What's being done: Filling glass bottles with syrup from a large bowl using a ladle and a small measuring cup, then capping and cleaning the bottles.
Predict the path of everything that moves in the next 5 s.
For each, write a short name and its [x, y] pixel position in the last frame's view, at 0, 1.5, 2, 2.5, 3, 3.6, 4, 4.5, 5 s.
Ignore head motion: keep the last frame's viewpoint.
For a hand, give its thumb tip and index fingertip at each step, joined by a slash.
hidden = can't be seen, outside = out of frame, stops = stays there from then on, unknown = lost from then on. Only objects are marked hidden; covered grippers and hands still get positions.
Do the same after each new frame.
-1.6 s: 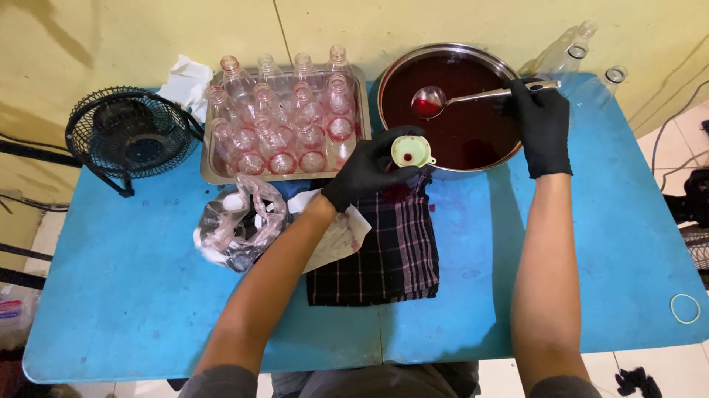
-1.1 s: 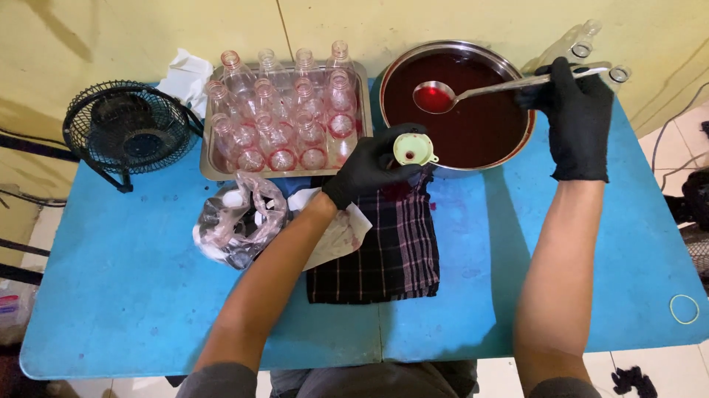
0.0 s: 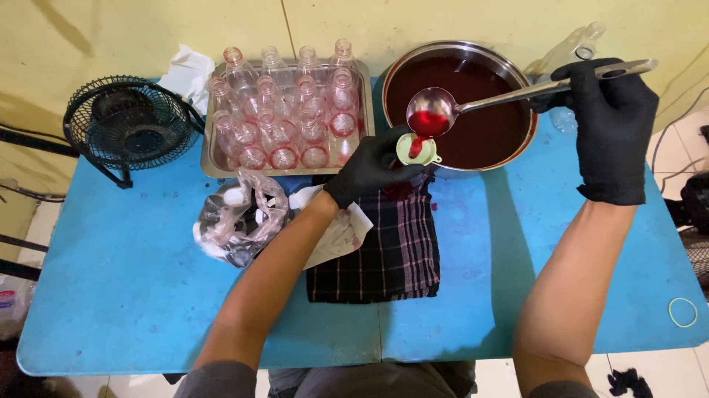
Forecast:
metal ladle: [523, 93] [474, 101] [499, 114] [464, 114] [483, 100] [499, 106] [466, 113] [480, 100] [490, 119]
right hand: [573, 64]/[554, 80] [492, 88]/[487, 117] [520, 95]/[518, 123] [477, 97]/[481, 121] [499, 90]/[497, 118] [521, 89]/[514, 111] [471, 95]/[478, 129] [497, 87]/[496, 117] [509, 105]/[505, 127]

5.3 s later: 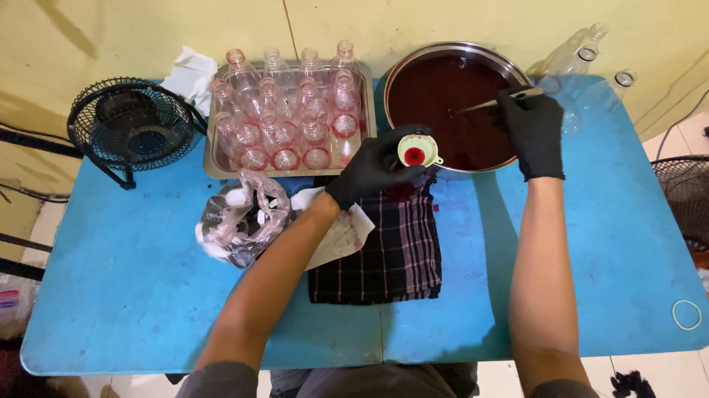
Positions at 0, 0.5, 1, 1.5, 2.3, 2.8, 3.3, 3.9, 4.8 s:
metal ladle: [487, 104] [496, 118] [463, 111] [505, 105] [508, 95] [516, 92] [524, 92] [525, 98] [525, 128]
left hand: [428, 172]/[426, 128] [426, 169]/[424, 128] [423, 170]/[424, 132] [425, 171]/[426, 132] [424, 171]/[427, 132] [425, 171]/[427, 132] [422, 171]/[422, 132] [422, 172]/[423, 134] [424, 172]/[424, 143]
right hand: [498, 92]/[496, 118] [503, 99]/[509, 130] [479, 101]/[476, 109] [526, 92]/[520, 109] [539, 84]/[528, 94] [554, 77]/[543, 85] [578, 63]/[565, 85] [580, 71]/[562, 98] [561, 123]/[551, 122]

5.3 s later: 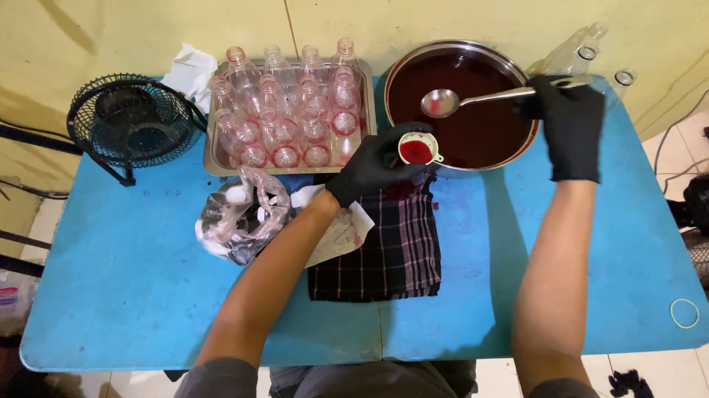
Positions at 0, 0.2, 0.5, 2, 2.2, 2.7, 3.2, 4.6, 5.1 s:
metal ladle: [503, 94] [482, 96] [473, 100] [465, 117] [491, 117] [465, 115] [479, 101] [498, 105] [482, 121]
right hand: [531, 83]/[521, 93] [510, 82]/[493, 103] [496, 91]/[488, 115] [471, 97]/[480, 126] [513, 104]/[504, 126] [474, 97]/[480, 128] [497, 95]/[493, 106] [520, 87]/[514, 109] [502, 104]/[502, 131]

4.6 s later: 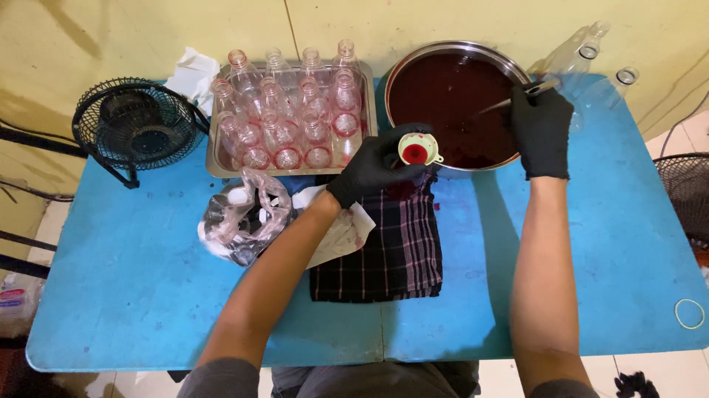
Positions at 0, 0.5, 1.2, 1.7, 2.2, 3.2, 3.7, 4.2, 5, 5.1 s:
metal ladle: [498, 105] [482, 121] [466, 116] [503, 98] [506, 89] [520, 94] [525, 94] [524, 105] [517, 100] [516, 100]
right hand: [520, 88]/[515, 110] [502, 104]/[502, 132] [483, 101]/[478, 113] [518, 81]/[530, 120] [542, 81]/[540, 107] [566, 70]/[555, 83] [577, 71]/[563, 93] [574, 85]/[556, 103] [547, 88]/[558, 118] [546, 88]/[552, 119]

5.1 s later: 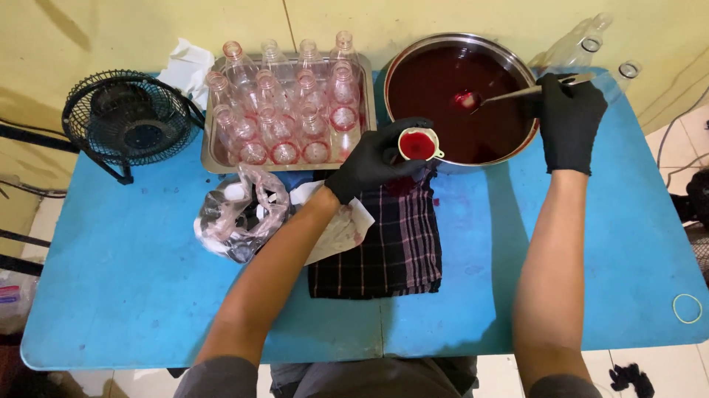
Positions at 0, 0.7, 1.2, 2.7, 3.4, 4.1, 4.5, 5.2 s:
metal ladle: [518, 93] [476, 99] [504, 98] [486, 99] [481, 100] [479, 100] [504, 108] [496, 112]
right hand: [548, 81]/[554, 113] [487, 87]/[489, 117] [515, 74]/[516, 104] [504, 86]/[505, 118] [498, 89]/[496, 116] [494, 90]/[490, 117] [523, 87]/[533, 121] [511, 97]/[513, 123]

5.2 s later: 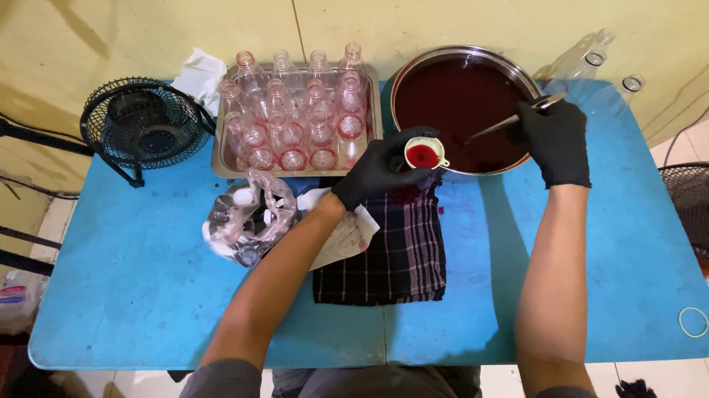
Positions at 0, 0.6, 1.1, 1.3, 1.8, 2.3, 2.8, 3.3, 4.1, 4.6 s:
metal ladle: [502, 123] [491, 125] [485, 114] [496, 120] [500, 110] [500, 118] [492, 118] [485, 181] [469, 217] [459, 215]
small pale green funnel: [424, 153] [424, 154] [424, 153] [425, 153] [424, 153] [421, 144] [419, 137] [420, 142] stops
left hand: [432, 172]/[432, 131] [431, 173]/[432, 131] [432, 170]/[432, 130] [431, 171]/[432, 130] [434, 175]/[436, 131] [430, 167]/[429, 121] [429, 158]/[428, 114] [432, 162]/[428, 118] stops
right hand: [517, 108]/[518, 133] [503, 104]/[506, 131] [497, 102]/[496, 130] [515, 108]/[517, 133] [511, 96]/[510, 119] [513, 104]/[513, 136] [505, 106]/[501, 131] [498, 204]/[495, 196] [459, 263]/[464, 238] [474, 229]/[483, 203]

